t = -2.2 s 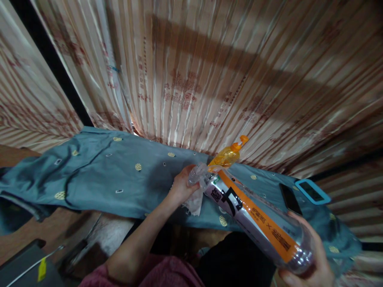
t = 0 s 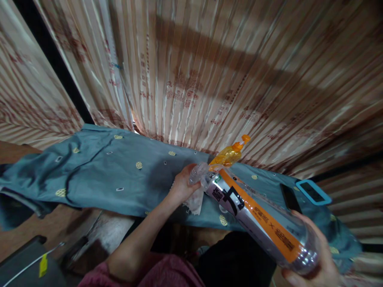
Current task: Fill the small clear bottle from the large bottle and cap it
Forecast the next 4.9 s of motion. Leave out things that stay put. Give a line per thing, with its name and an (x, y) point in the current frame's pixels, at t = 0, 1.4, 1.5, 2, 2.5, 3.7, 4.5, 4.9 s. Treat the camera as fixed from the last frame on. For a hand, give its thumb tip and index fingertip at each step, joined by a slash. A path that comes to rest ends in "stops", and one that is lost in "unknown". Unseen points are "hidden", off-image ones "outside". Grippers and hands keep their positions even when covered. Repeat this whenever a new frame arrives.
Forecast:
right hand: (279, 265)/(292, 217) (277, 264)/(292, 217) (276, 264)/(292, 217) (283, 262)/(294, 214) (282, 261)/(293, 215) (283, 268)/(291, 215) stops

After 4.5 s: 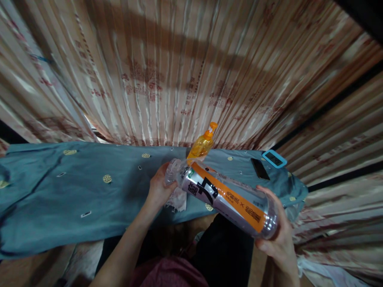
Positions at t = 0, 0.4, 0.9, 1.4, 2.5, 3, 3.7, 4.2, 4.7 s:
large clear bottle with orange and silver label: (229, 199) (231, 200) (232, 200) (233, 201) (233, 200) (233, 202) (232, 205) (231, 207) (230, 209)
right hand: (255, 243)/(259, 189) (255, 242)/(259, 191) (256, 240)/(260, 192) (256, 240)/(260, 192) (258, 244)/(260, 193) (256, 243)/(262, 194) (255, 253)/(261, 198) (253, 254)/(258, 199) (250, 251)/(263, 199)

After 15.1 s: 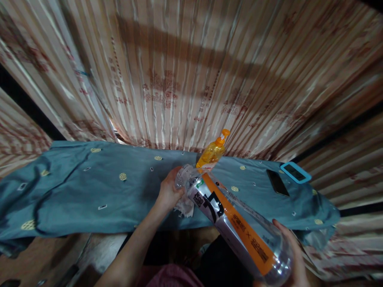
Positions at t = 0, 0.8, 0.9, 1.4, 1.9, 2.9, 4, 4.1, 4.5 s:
right hand: (253, 265)/(278, 226) (252, 269)/(273, 227) (256, 268)/(274, 226) (252, 273)/(273, 226) (251, 272)/(273, 226) (254, 265)/(272, 224) (254, 267)/(272, 225) (254, 267)/(272, 225) (247, 266)/(273, 225)

